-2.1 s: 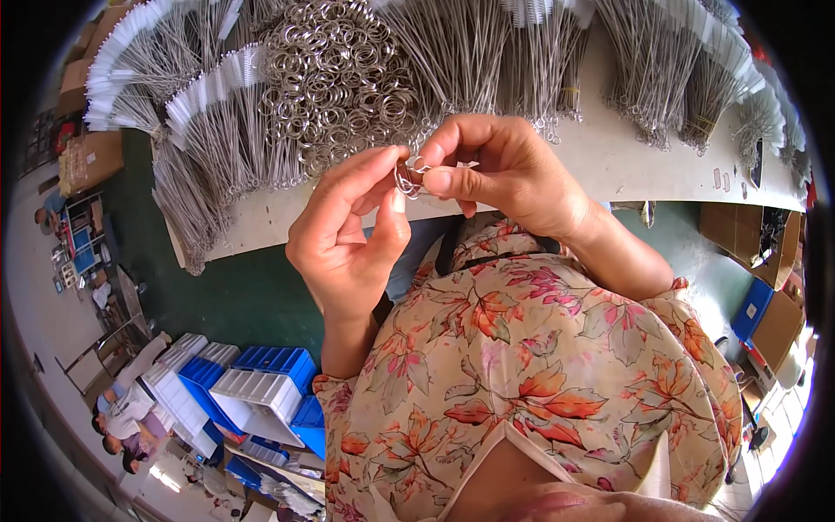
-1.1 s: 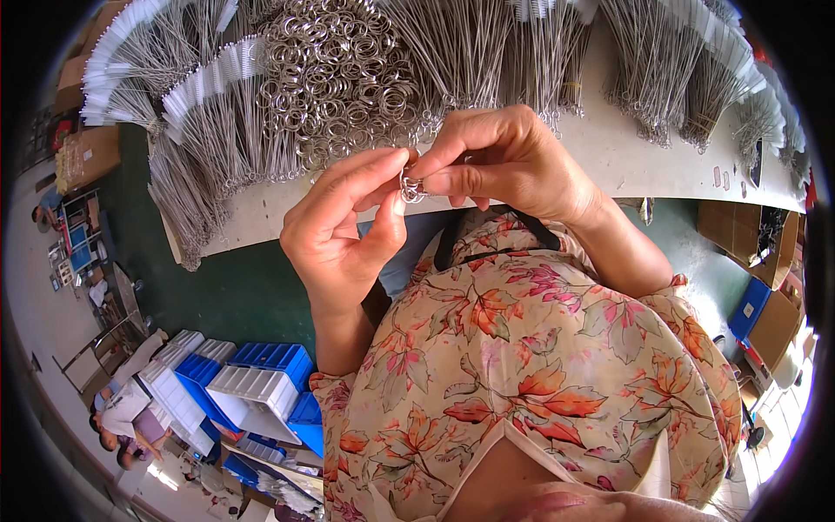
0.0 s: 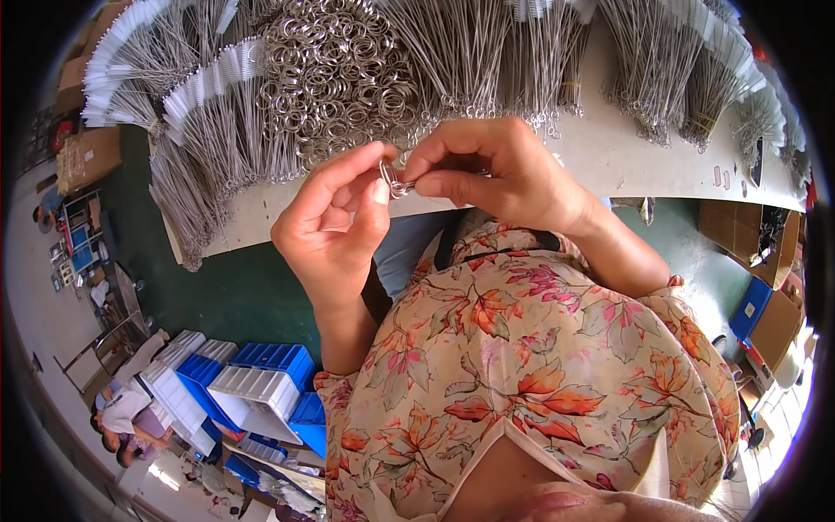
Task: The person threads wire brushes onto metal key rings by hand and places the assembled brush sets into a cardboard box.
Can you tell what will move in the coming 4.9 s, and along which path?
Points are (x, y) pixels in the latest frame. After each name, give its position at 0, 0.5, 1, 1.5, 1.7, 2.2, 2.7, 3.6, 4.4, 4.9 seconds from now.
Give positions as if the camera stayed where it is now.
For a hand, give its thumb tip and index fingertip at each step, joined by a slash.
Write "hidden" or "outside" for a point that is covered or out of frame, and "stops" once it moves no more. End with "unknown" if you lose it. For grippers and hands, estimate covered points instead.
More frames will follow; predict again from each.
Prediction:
metal key ring: (388, 176) (395, 189) (395, 194) (413, 196) (420, 197) stops
bunch of white-bristled wire brushes: (415, 187) (419, 186) (420, 196) (516, 163) stops
left hand: (380, 183)/(367, 146) (381, 179)/(386, 164) (376, 180)/(384, 175) (271, 118)/(267, 111) (236, 110)/(228, 118) (175, 113)/(178, 111) (189, 181)/(188, 184) (146, 191)/(152, 193) (172, 134)/(185, 116) (277, 109)/(303, 100)
right hand: (427, 188)/(415, 168) (420, 182)/(414, 189) (428, 196)/(417, 195) (464, 192)/(441, 181) (464, 188)/(449, 178) (549, 30)/(559, 28) unknown

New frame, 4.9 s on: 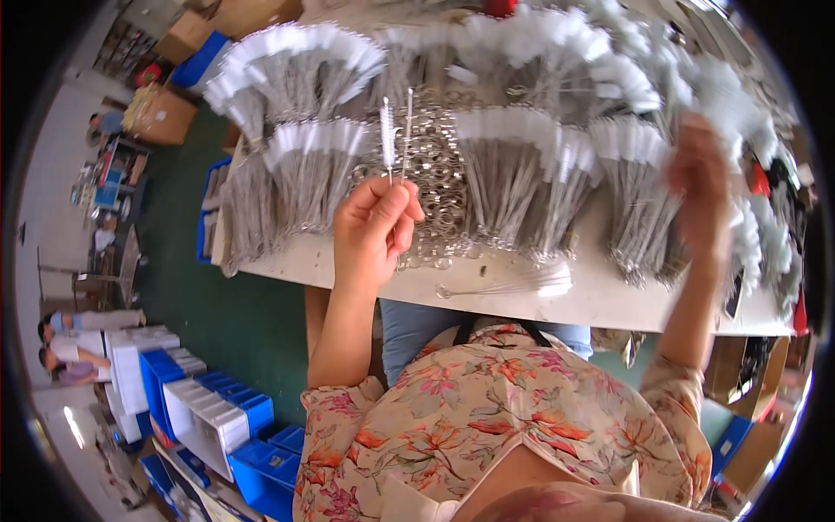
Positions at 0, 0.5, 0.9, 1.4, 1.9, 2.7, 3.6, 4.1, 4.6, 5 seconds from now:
bunch of white-bristled wire brushes: (519, 286) (519, 286) (519, 286) (519, 286) (519, 286) (519, 286) (519, 286) (519, 286) (494, 287) (521, 296)
bunch of white-bristled wire brushes: (705, 111) (486, 163) (536, 138) (515, 143) (477, 147) (461, 157) (427, 272) (489, 343) (562, 318) (456, 309)
left hand: (393, 189)/(408, 191) (438, 222)/(446, 222) (435, 227)/(445, 227) (431, 227)/(442, 226) (416, 228)/(430, 231) (455, 181)/(444, 171) (424, 313)/(411, 206) (474, 340)/(471, 331) (437, 280)/(431, 286) (415, 296)/(420, 283)
right hand: (706, 147)/(687, 135) (459, 189)/(464, 177) (477, 156)/(484, 161) (472, 162)/(465, 173) (441, 184)/(436, 175) (467, 160)/(446, 127) (426, 269)/(422, 270) (495, 332)/(492, 339) (508, 311)/(507, 306) (454, 312)/(449, 303)

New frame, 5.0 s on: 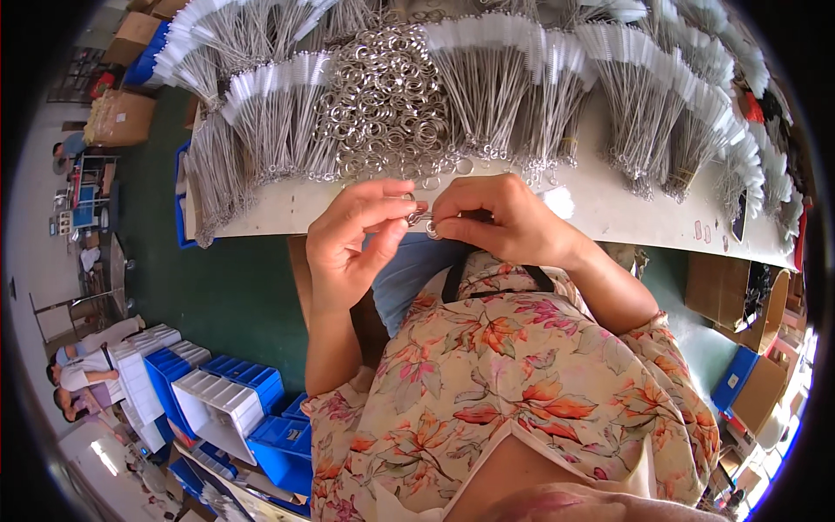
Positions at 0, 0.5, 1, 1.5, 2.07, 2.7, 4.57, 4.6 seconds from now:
metal key ring: (412, 209) (393, 207) (374, 188) (373, 198) (339, 162) (279, 160) (290, 213) (285, 219)
bunch of white-bristled wire brushes: (522, 206) (438, 222) (408, 219) (413, 231) (343, 198) (287, 217) (295, 285) (291, 287)
bunch of white-bristled wire brushes: (450, 227) (427, 229) (387, 187) (393, 209) (356, 182) (295, 199) (313, 213) (308, 216)
left hand: (400, 217)/(403, 200) (392, 221)/(394, 193) (366, 201)/(349, 163) (360, 201)/(363, 163) (320, 161)/(334, 152) (242, 146)/(267, 136) (256, 214)/(265, 192) (256, 217)/(267, 198)
right hand: (449, 231)/(442, 222) (430, 225)/(426, 232) (389, 187)/(382, 190) (400, 214)/(396, 204) (372, 170)/(366, 170) (303, 162)/(305, 156) (297, 246)/(300, 225) (296, 248)/(300, 227)

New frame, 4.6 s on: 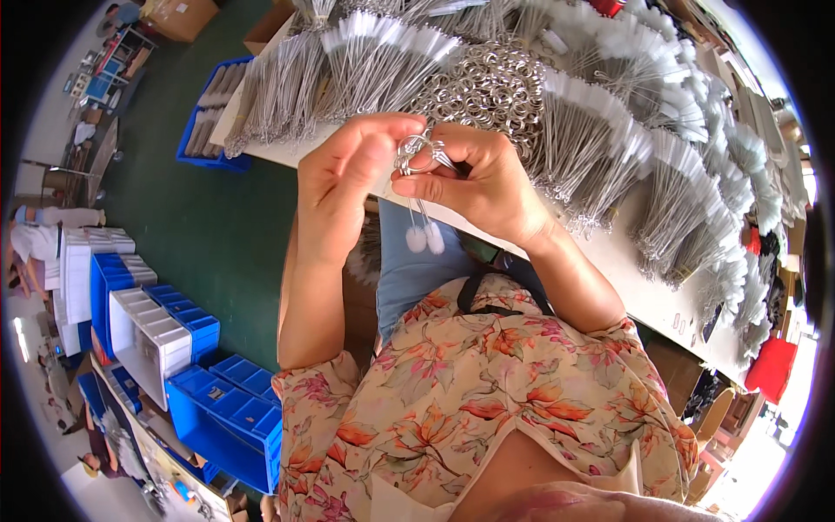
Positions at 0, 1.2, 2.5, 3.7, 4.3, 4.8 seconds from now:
bunch of white-bristled wire brushes: (421, 215) (349, 284) hidden hidden hidden hidden
bunch of white-bristled wire brushes: (437, 163) (349, 284) hidden hidden hidden hidden
bunch of white-bristled wire brushes: hidden hidden (549, 42) (690, 117) (737, 175) (740, 152)
left hand: (387, 134)/(405, 124) (381, 246)/(380, 252) outside outside (368, 70)/(383, 70) (392, 115)/(404, 113)
right hand: (404, 187)/(412, 169) (469, 255)/(461, 250) (564, 55)/(564, 52) (687, 140)/(689, 136) (730, 181)/(734, 191) (745, 169)/(738, 162)

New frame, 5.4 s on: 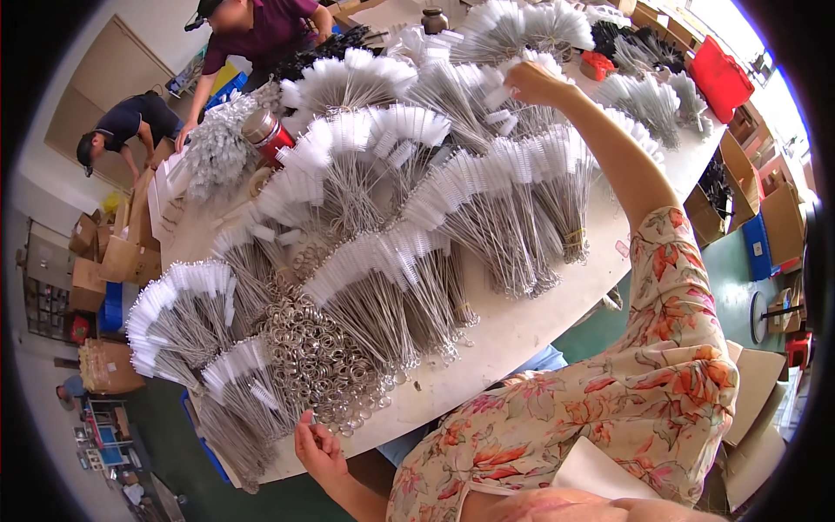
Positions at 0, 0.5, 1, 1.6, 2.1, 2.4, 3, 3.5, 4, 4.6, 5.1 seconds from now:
bunch of white-bristled wire brushes: (502, 91) (511, 31) (315, 320) (334, 387) (407, 434) (428, 429) (448, 359) (386, 401) (378, 406) (390, 399) (449, 379)
metal key ring: hidden hidden hidden hidden hidden hidden (305, 370) (342, 385) (341, 413) (351, 403) (395, 422)
left hand: (300, 427)/(307, 414) (291, 415)/(303, 402) (328, 342)/(321, 333) (302, 436)/(245, 414) (404, 443)/(387, 435) (420, 440)/(407, 434) (301, 377)/(295, 376) (321, 397)/(325, 392) (333, 430)/(313, 418) (335, 421)/(324, 404) (247, 389)/(244, 394)
right hand: (516, 95)/(508, 88) (509, 62)/(511, 57) (318, 359)/(306, 342) (339, 387)/(339, 395) (401, 434)/(412, 438) (419, 431)/(428, 435) (401, 389)/(397, 383) (351, 419)/(343, 413) (351, 427)/(345, 422) (362, 420)/(358, 415) (386, 363)/(377, 362)

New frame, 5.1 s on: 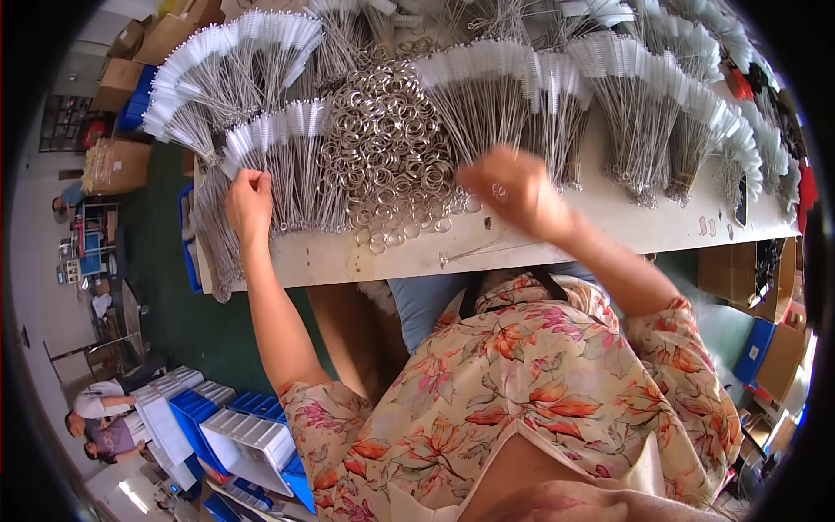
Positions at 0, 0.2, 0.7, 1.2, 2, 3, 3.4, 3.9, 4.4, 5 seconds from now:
bunch of white-bristled wire brushes: (509, 245) (509, 245) (509, 245) (509, 245) (509, 245) (509, 245) (509, 245) (509, 245) (509, 245) (529, 235)
metal key ring: (444, 260) (444, 260) (444, 260) (444, 260) (444, 260) (444, 260) (444, 260) (444, 260) (444, 260) (425, 246)
bunch of white-bristled wire brushes: hidden hidden hidden (672, 74) (716, 102) (585, 79) (480, 218) (457, 223) (676, 231) hidden
left hand: (268, 171)/(260, 177) (252, 162)/(246, 167) (238, 202)/(231, 209) (213, 221)/(211, 219) (207, 210)/(210, 214) (488, 150)/(495, 117) (477, 183)/(476, 165) (509, 257)/(475, 122) (427, 248)/(414, 236) (415, 242)/(416, 236)
right hand: (477, 185)/(469, 177) (477, 82)/(486, 77) (481, 86)/(491, 79) (664, 74)/(667, 75) (717, 101)/(707, 98) (584, 93)/(553, 68) (495, 113)/(461, 127) (457, 210)/(456, 216) (593, 230)/(594, 225) (462, 263)/(458, 256)

